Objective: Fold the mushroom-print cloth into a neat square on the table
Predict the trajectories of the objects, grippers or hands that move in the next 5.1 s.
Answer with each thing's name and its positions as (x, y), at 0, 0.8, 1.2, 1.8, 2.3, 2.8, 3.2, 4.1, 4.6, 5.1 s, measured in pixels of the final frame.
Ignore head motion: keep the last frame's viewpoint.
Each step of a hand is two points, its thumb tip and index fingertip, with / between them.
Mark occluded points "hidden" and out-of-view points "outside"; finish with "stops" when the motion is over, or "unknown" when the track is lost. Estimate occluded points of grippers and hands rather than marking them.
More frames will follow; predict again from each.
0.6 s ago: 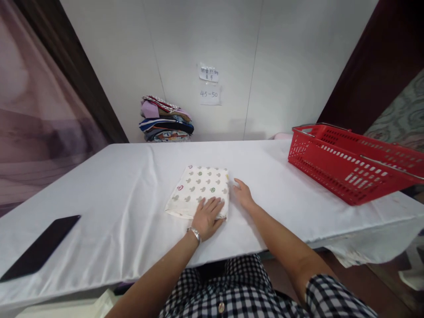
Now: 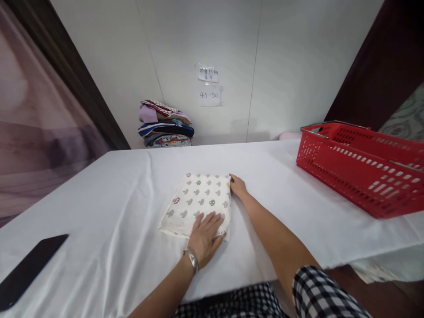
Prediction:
left hand: (221, 235)/(224, 219) (225, 236)/(226, 221) (224, 241)/(226, 225) (175, 233)/(181, 225) (186, 229)/(187, 225) (183, 227)/(184, 227) (185, 231)/(186, 227) (183, 227)/(187, 227) (183, 227)/(186, 228) (186, 234)/(187, 229)
right hand: (230, 182)/(227, 176) (232, 183)/(229, 177) (219, 222)/(212, 213) (213, 235)/(206, 231) (210, 232)/(205, 226) (210, 231)/(206, 230) (208, 235)/(204, 232) (207, 234)/(206, 231) (207, 233)/(207, 234) (207, 236)/(206, 234)

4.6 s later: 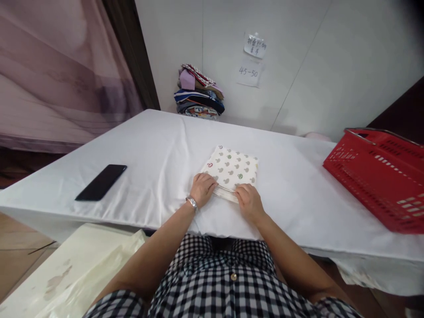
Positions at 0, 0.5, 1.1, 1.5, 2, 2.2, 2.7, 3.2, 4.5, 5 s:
left hand: (216, 183)/(217, 186) (217, 190)/(218, 187) (217, 188)/(218, 188) (219, 188)/(222, 191) (218, 186)/(220, 187) (216, 188)/(219, 189) (218, 192)/(222, 189) (224, 190)/(223, 192) (220, 192)/(222, 193) (220, 191)/(221, 192)

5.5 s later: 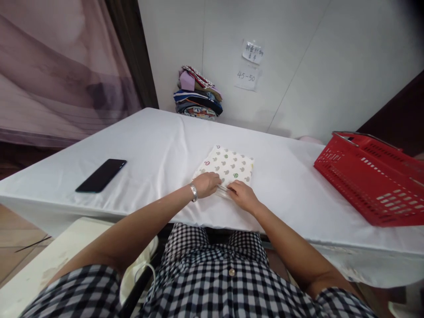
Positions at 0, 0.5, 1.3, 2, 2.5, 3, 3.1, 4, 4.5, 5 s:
left hand: (216, 186)/(219, 186) (217, 186)/(219, 185) (218, 191)/(221, 187) (217, 190)/(220, 187) (216, 188)/(219, 187) (216, 188)/(216, 189) (216, 190)/(217, 190) (225, 188)/(224, 190) stops
right hand: (228, 191)/(227, 191) (230, 190)/(227, 191) (227, 195)/(226, 195) (228, 195)/(227, 196) (230, 195)/(227, 195) (231, 197)/(227, 195) (231, 197)/(227, 196) (242, 191)/(236, 189) (242, 196)/(235, 195) (234, 194)/(233, 192)

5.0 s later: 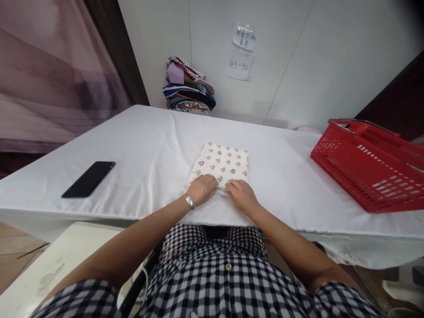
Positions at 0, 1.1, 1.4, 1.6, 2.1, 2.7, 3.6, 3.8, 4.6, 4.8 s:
left hand: (217, 187)/(216, 187) (216, 191)/(213, 195) (206, 190)/(208, 185) (204, 187)/(205, 185) (219, 191)/(219, 190) (228, 188)/(226, 186) (228, 192)/(226, 176) (229, 193)/(226, 176) unknown
right hand: (228, 191)/(227, 188) (226, 195)/(224, 193) (225, 195)/(223, 192) (230, 193)/(225, 189) (248, 188)/(242, 183) (240, 183)/(236, 176) (230, 162)/(231, 154) (229, 162)/(231, 154) (220, 176)/(218, 167) (220, 177)/(219, 169)

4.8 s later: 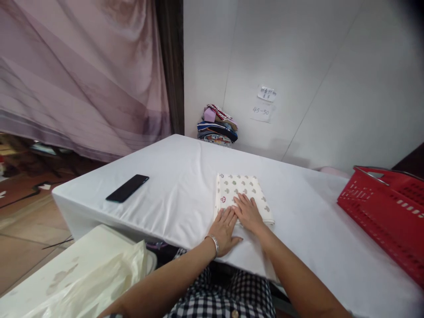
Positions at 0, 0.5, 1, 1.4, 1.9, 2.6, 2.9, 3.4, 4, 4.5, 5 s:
left hand: (243, 239)/(239, 213) (242, 237)/(238, 213) (242, 237)/(238, 213) (243, 237)/(240, 213) (244, 244)/(241, 215) (239, 230)/(241, 223) (241, 235)/(241, 216) (226, 202)/(227, 194) (224, 193)/(215, 182) (217, 203)/(211, 198) (219, 212)/(213, 218)
right hand: (234, 207)/(234, 198) (251, 202)/(252, 194) (261, 212)/(260, 205) (262, 211)/(261, 204) (261, 212)/(261, 205) (263, 219)/(263, 210) (261, 214)/(262, 207) (261, 211)/(260, 205) (257, 215)/(257, 208) stops

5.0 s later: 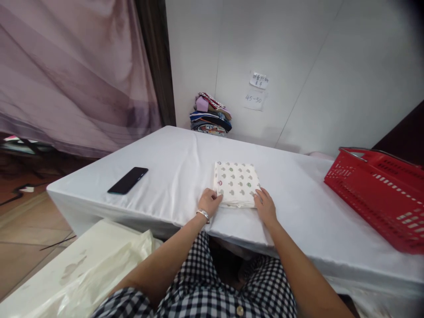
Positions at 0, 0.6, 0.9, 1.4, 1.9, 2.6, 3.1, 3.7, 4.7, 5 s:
left hand: (221, 196)/(216, 202) (222, 181)/(217, 186) (219, 182)/(216, 188) (218, 177)/(217, 184) (217, 177)/(216, 180) (219, 180)/(215, 187) (219, 185)/(215, 194) (219, 194)/(215, 202) (232, 199)/(230, 188) (232, 199)/(230, 188)
right hand: (256, 196)/(255, 191) (256, 196)/(255, 191) (256, 196)/(255, 191) (256, 195)/(255, 191) (256, 195)/(255, 190) (256, 195)/(255, 190) (256, 195)/(255, 190) (256, 195)/(255, 190) (272, 193)/(267, 194) (270, 204)/(268, 197)

